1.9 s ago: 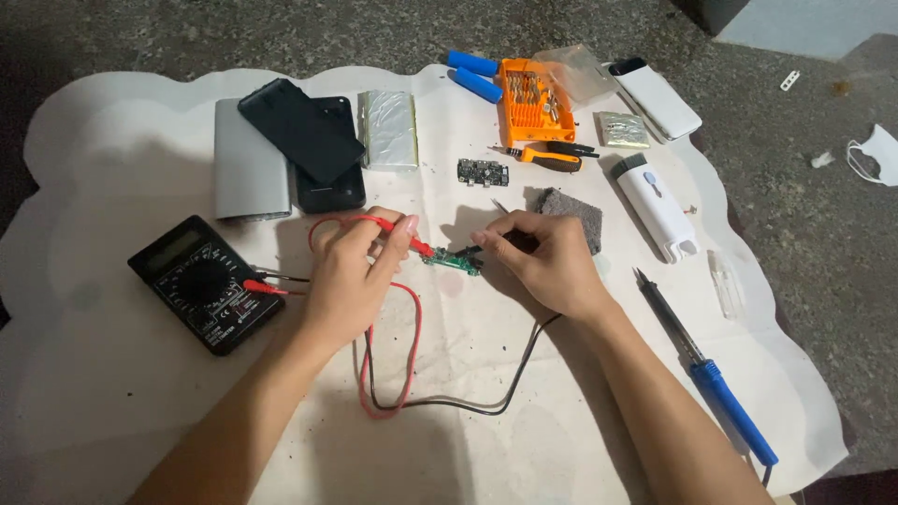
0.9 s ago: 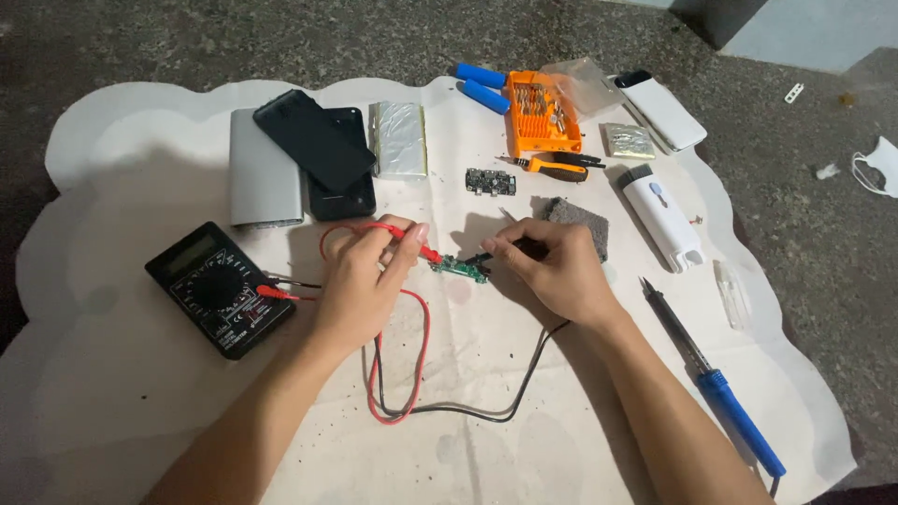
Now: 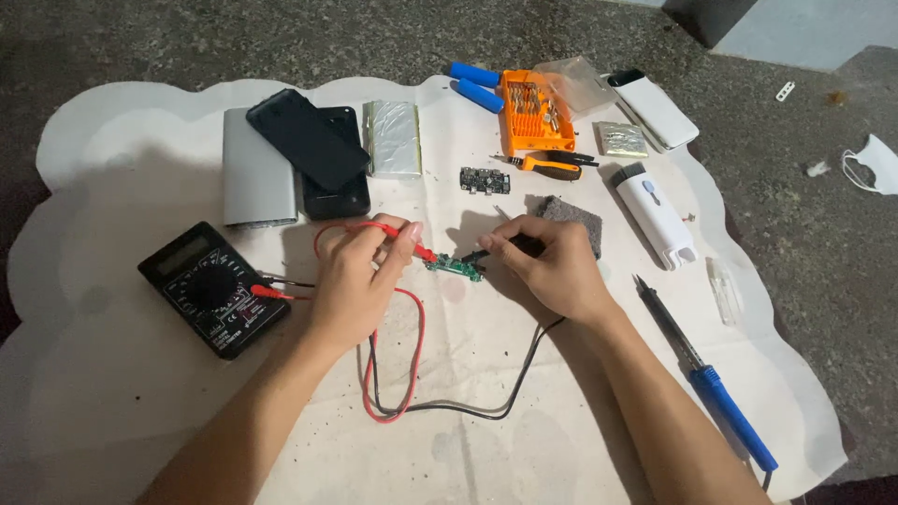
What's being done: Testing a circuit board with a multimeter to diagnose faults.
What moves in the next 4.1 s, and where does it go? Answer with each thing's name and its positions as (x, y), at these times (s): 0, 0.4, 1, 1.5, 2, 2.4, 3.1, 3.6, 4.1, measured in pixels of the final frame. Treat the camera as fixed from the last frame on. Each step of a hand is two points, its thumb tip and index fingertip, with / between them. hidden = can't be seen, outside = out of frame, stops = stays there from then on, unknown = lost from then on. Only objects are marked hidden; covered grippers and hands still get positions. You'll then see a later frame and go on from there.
black multimeter probe: (500, 247) (497, 247) (496, 248) (502, 242) (509, 238) (535, 250) (514, 279) (493, 259) (498, 243)
right hand: (487, 235)/(488, 240) (484, 237)/(486, 241) (482, 238)/(485, 243) (486, 230)/(489, 235) (498, 227)/(498, 230) (544, 253)/(530, 246) (509, 288)/(515, 275) (473, 270)/(479, 241) (496, 238)/(481, 231)

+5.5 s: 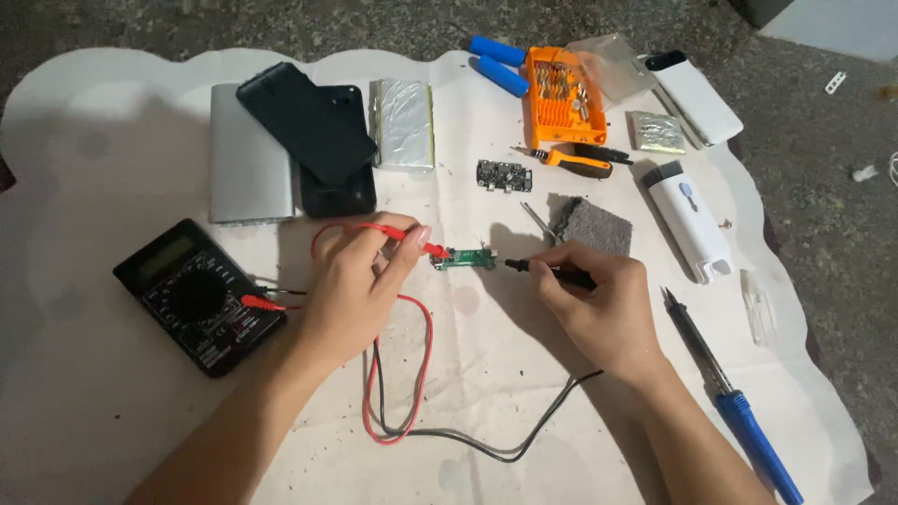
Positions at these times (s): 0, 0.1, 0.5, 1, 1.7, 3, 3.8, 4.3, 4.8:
black multimeter probe: (549, 272) (546, 274) (538, 271) (527, 276) (511, 267) (532, 239) (545, 248) (543, 251) (530, 249)
left hand: (422, 235)/(420, 240) (425, 236)/(424, 241) (425, 236)/(421, 242) (430, 237)/(428, 252) (441, 238)/(434, 253) (454, 253)/(441, 261) (437, 245)/(435, 256) (430, 238)/(432, 256) (430, 237)/(433, 251)
right hand: (535, 268)/(532, 265) (534, 272)/(529, 270) (525, 266)/(518, 257) (510, 272)/(506, 267) (492, 272)/(494, 275) (511, 237)/(534, 231) (529, 249)/(536, 239) (527, 249)/(532, 243) (519, 242)/(519, 240)

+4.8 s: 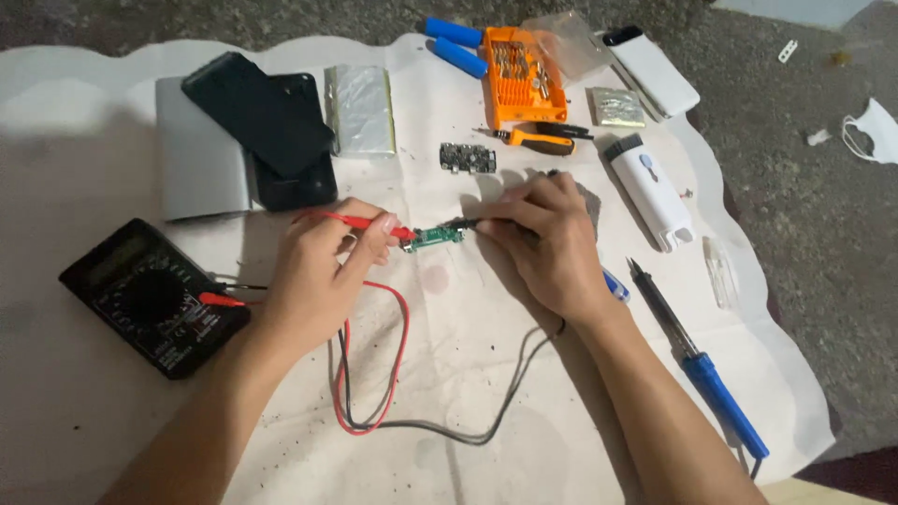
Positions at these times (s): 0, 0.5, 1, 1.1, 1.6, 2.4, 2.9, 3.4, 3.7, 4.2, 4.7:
red multimeter probe: (379, 227) (380, 228) (380, 227) (380, 228) (381, 230) (403, 234) (404, 236) (399, 231) (370, 220) (356, 233) (355, 255)
black multimeter probe: (492, 226) (496, 230) (479, 239) (477, 241) (476, 244) (478, 221) (477, 231) (491, 238) (504, 239) (494, 248) (514, 235)
green circuit board: (434, 237) (434, 237) (434, 237) (434, 237) (434, 237) (434, 237) (434, 237) (434, 237) (444, 215) (425, 233) (410, 231)
left hand: (389, 219)/(394, 234) (398, 221)/(396, 235) (396, 220)/(395, 237) (398, 222)/(396, 239) (397, 220)/(396, 240) (417, 227)/(419, 237) (420, 229)/(420, 236) (416, 227)/(414, 231) (375, 202)/(396, 216) (415, 224)/(395, 180) (425, 232)/(394, 269)
right hand: (481, 220)/(482, 218) (481, 229)/(487, 231) (480, 240)/(493, 248) (479, 242)/(494, 251) (471, 250)/(483, 257) (480, 216)/(474, 215) (473, 231)/(475, 235) (470, 246)/(478, 232) (496, 237)/(487, 226) (477, 254)/(464, 249) (472, 256)/(460, 233)

